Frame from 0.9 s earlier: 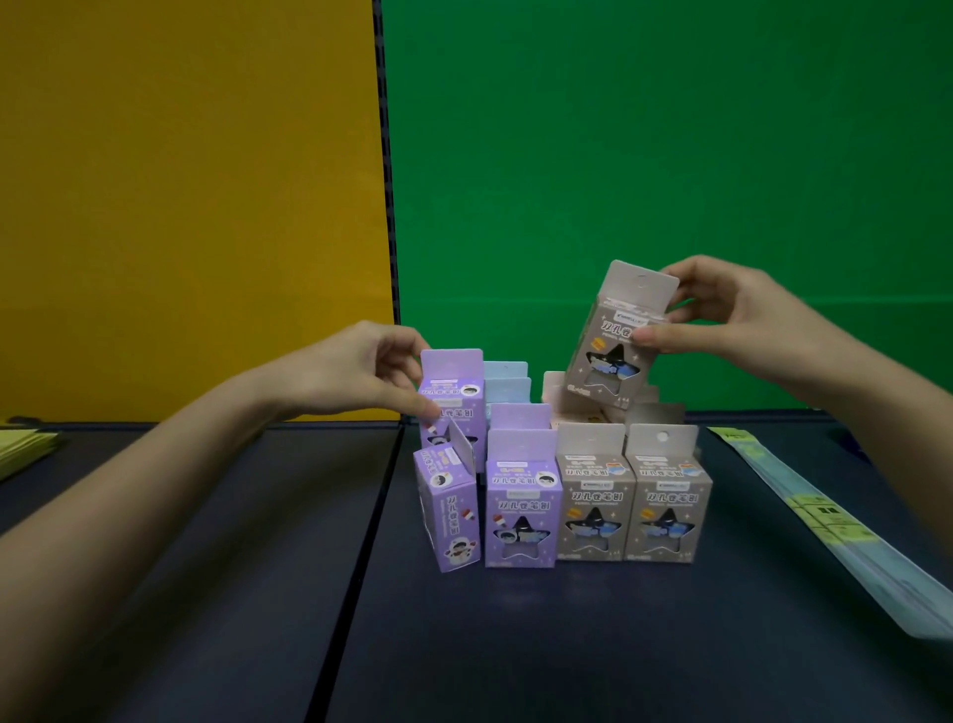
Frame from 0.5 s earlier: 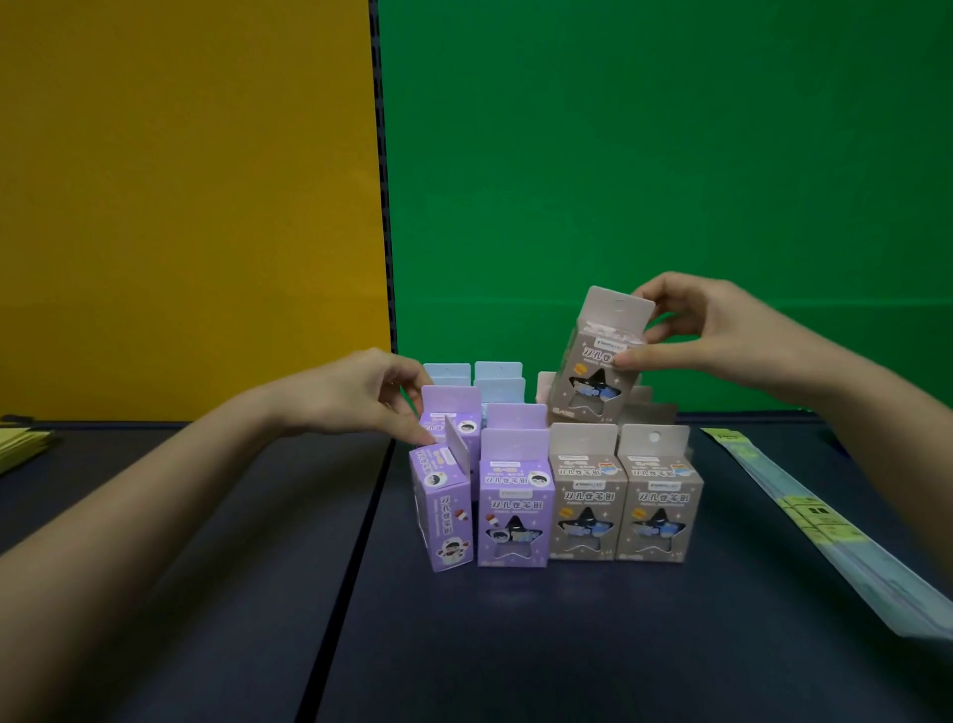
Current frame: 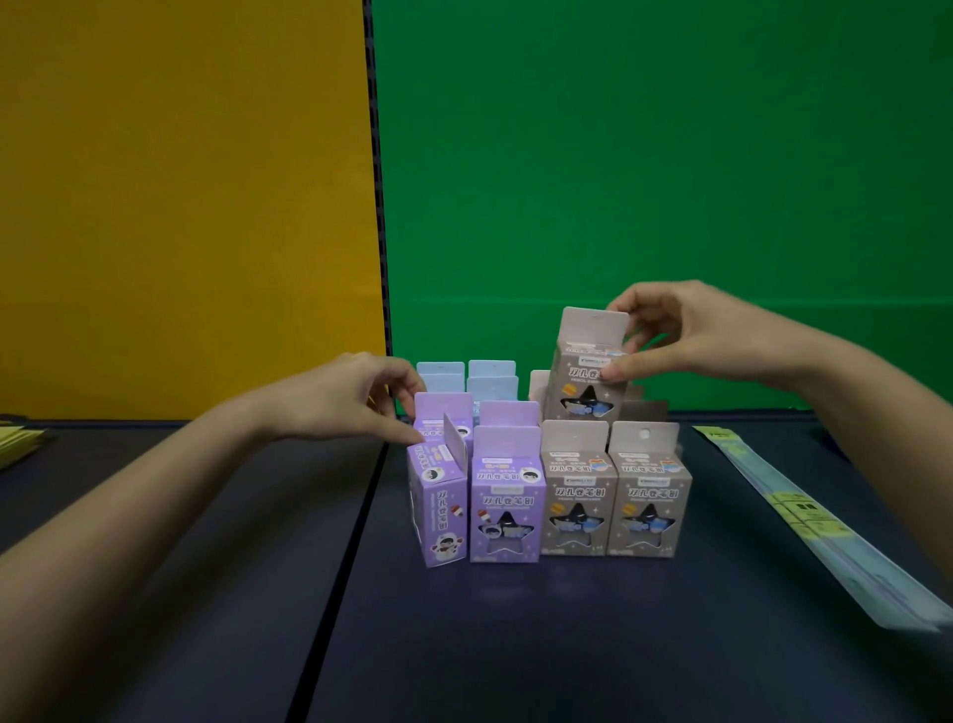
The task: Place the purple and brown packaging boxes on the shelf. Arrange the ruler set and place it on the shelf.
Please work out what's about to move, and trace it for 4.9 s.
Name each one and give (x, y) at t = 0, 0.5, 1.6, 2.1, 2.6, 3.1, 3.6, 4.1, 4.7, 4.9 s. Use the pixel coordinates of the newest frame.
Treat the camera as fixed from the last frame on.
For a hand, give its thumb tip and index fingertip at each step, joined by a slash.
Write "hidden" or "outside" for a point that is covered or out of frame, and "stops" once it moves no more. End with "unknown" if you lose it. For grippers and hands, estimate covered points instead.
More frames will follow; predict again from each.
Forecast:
brown packaging box: (587, 379) (579, 391) (572, 411) (581, 412) stops
wide ruler pack with yellow label: (809, 514) (809, 514) (809, 514) (809, 514) (809, 514) (809, 514) (809, 514) (818, 508) outside outside
narrow ruler pack with yellow label: hidden hidden hidden hidden hidden hidden (860, 568) (860, 568) (853, 514) (869, 511)
left hand: (426, 437)/(429, 404) (413, 435)/(442, 378) (437, 431)/(422, 420) (474, 419)/(466, 406) (581, 424)/(574, 427) (596, 417)/(587, 409) (672, 431)/(669, 433) (894, 572)/(864, 569) (857, 543)/(788, 531) (851, 541)/(812, 532)
right hand: (606, 381)/(594, 341) (599, 406)/(589, 367) (578, 401)/(577, 406) (624, 383)/(613, 385) (660, 439)/(656, 434) (667, 431)/(660, 421) (831, 403)/(819, 405) (799, 516)/(882, 532) outside outside

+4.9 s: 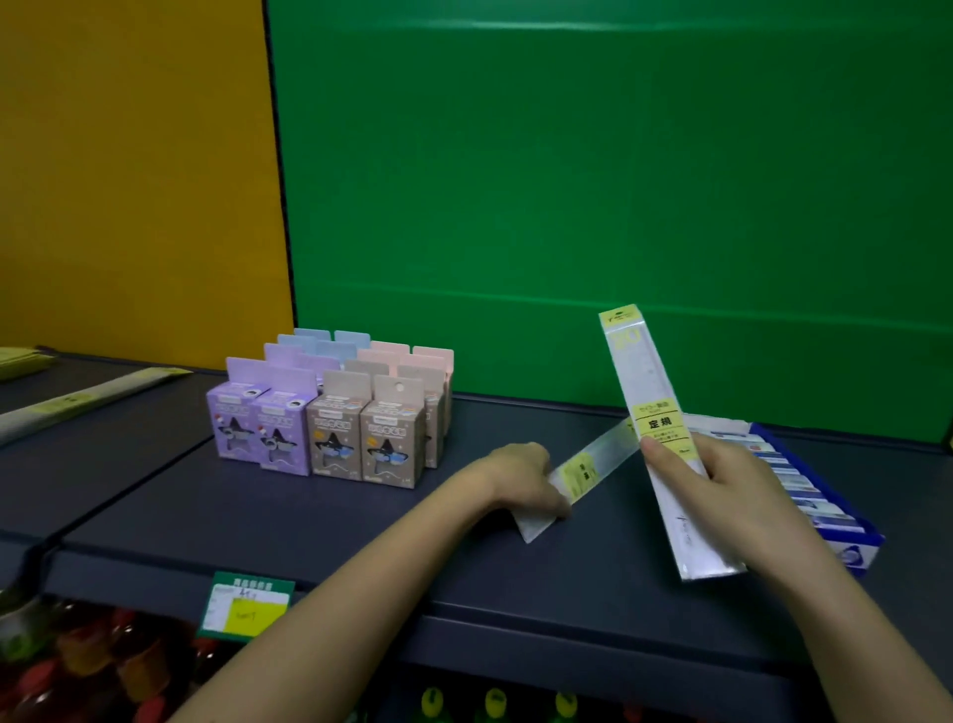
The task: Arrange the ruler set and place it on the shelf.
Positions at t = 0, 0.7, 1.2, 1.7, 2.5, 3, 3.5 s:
wide ruler pack with yellow label: (664, 435) (137, 425) (31, 400) (60, 381) (63, 401) (78, 406) (23, 395)
narrow ruler pack with yellow label: (579, 476) outside outside (9, 389) hidden hidden hidden
stack of packaged rulers: (67, 404) (67, 404) (67, 404) (67, 404) (67, 404) (78, 425) (22, 417)
left hand: (569, 501)/(543, 491) outside outside (25, 395)/(11, 414) (45, 372)/(91, 368) (78, 350)/(125, 360) (7, 371)/(88, 388)
right hand: (641, 430)/(635, 453) (124, 423)/(111, 455) (26, 399)/(4, 422) (34, 384)/(38, 397) (53, 378)/(115, 376) (59, 340)/(93, 359) (19, 369)/outside

